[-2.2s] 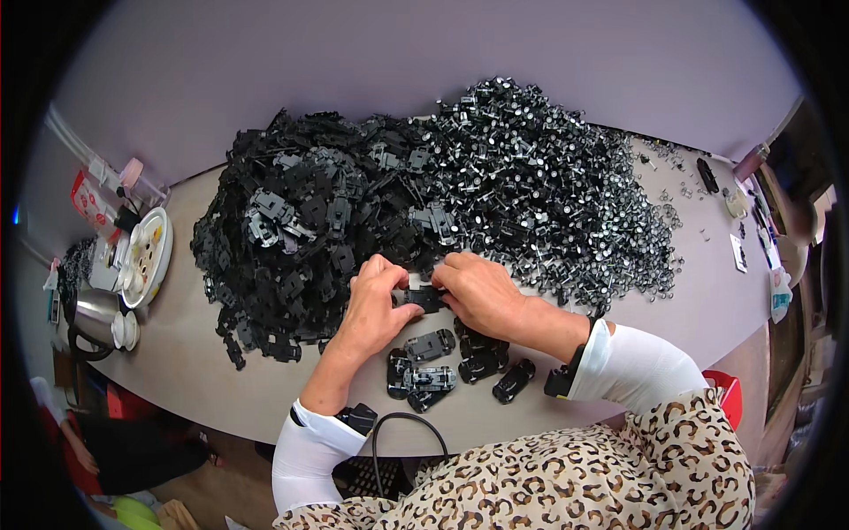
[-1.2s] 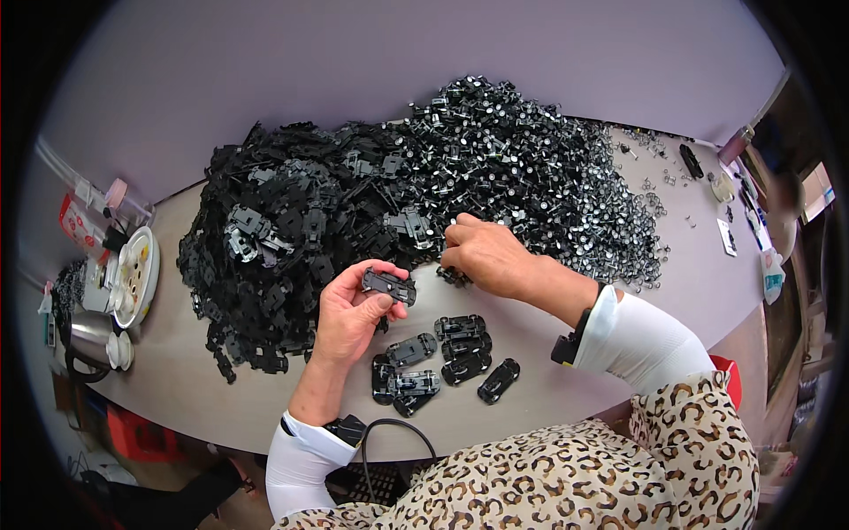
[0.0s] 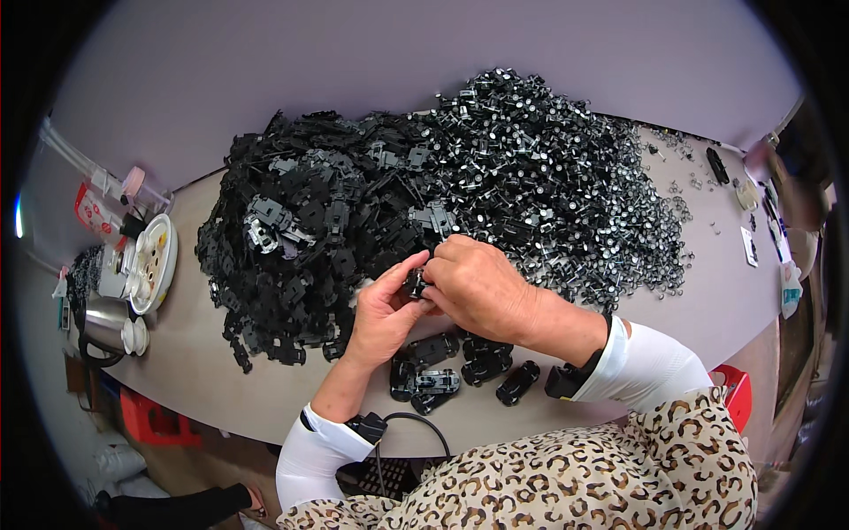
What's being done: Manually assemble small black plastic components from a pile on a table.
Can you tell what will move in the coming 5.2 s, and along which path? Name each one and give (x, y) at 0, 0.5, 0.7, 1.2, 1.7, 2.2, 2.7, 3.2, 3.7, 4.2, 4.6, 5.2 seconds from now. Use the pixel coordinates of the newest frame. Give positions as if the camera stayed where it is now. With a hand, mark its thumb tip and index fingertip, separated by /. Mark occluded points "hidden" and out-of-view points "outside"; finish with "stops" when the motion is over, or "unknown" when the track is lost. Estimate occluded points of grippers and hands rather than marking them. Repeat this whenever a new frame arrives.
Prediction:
black toy car chassis: (415, 284) (420, 299) (419, 288) (432, 303) (433, 300) (439, 300) (454, 296) (453, 311) stops
black toy car chassis: hidden hidden hidden hidden hidden hidden (392, 324) (392, 324) (387, 310) (437, 282) (429, 264) (425, 272)
small axle with wheels: (422, 282) (439, 301) (431, 288) (443, 297) (444, 295) hidden hidden hidden hidden hidden hidden hidden
small axle with wheels: hidden (491, 297) (491, 297) (491, 297) (491, 297) (490, 296) (489, 294) (488, 292) (469, 278) (463, 271) (454, 263) (471, 254)
left hand: (430, 301)/(424, 252) (414, 286)/(420, 281) (407, 278)/(408, 274) (424, 295)/(416, 294) (426, 297)/(417, 298) (422, 296)/(416, 299) (409, 278)/(410, 269) (392, 281)/(394, 275) (377, 317)/(380, 305) (427, 289)/(430, 274) (423, 286)/(424, 255) (424, 271)/(419, 260)
right hand: (437, 295)/(440, 283) (484, 278)/(487, 255) (557, 285)/(561, 281) (539, 316)/(538, 303) (506, 302)/(495, 281) (463, 303)/(443, 279) (470, 297)/(456, 273) (499, 292)/(494, 283) (481, 281)/(472, 278) (466, 268)/(461, 275) (462, 257)/(449, 259) (475, 253)/(466, 254)

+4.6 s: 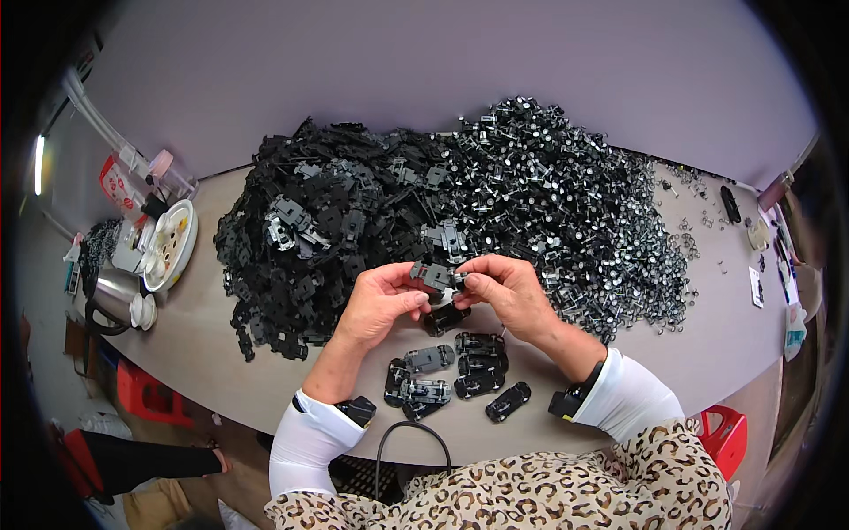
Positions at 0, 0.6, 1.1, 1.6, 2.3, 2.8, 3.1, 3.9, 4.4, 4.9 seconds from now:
black toy car chassis: (435, 277) (429, 283) (444, 284) (428, 276) (438, 287) (430, 292) (421, 290) (428, 289) (428, 300) (438, 306)
small axle with wheels: (459, 278) (476, 272) (467, 273) (452, 282) (444, 286) hidden hidden hidden hidden hidden
left hand: (427, 297)/(431, 268) (429, 283)/(426, 271) (446, 305)/(440, 267) (430, 286)/(427, 249) (449, 304)/(449, 262) (427, 283)/(433, 281) (425, 281)/(421, 276) (425, 282)/(416, 287) (434, 291)/(423, 296) (430, 294)/(417, 298)
right hand: (467, 274)/(455, 274) (480, 271)/(471, 271) (472, 273)/(459, 271) (460, 289)/(461, 278) (450, 293)/(456, 289) (510, 300)/(513, 288) (520, 320)/(513, 311) (515, 333)/(508, 320) (509, 324)/(497, 318) (499, 319)/(501, 307)

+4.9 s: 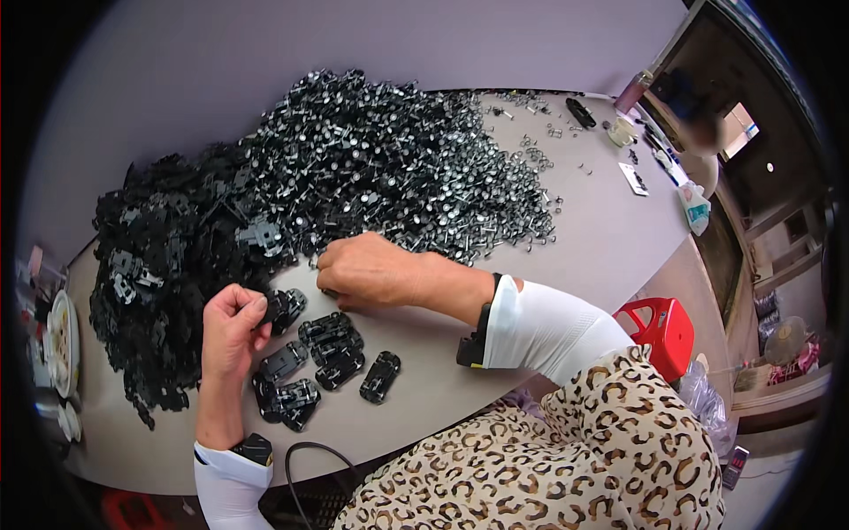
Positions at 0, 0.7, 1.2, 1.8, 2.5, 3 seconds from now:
black toy car chassis: (288, 311) (288, 311) (288, 311) (288, 311) (290, 332) hidden
bunch of black wheeled chassis: (318, 370) (318, 370) (318, 370) (316, 370) (311, 385) (281, 459)
left hand: (262, 298)/(254, 308) (275, 296)/(273, 305) (268, 297)/(268, 307) (294, 364)/(289, 339) (270, 332)/(279, 314) (252, 439)/(253, 433)
right hand: (345, 299)/(342, 286) (304, 302)/(285, 274) (302, 320)/(286, 292) (396, 377)/(348, 303) (388, 390)/(340, 306) (329, 444)/(271, 403)

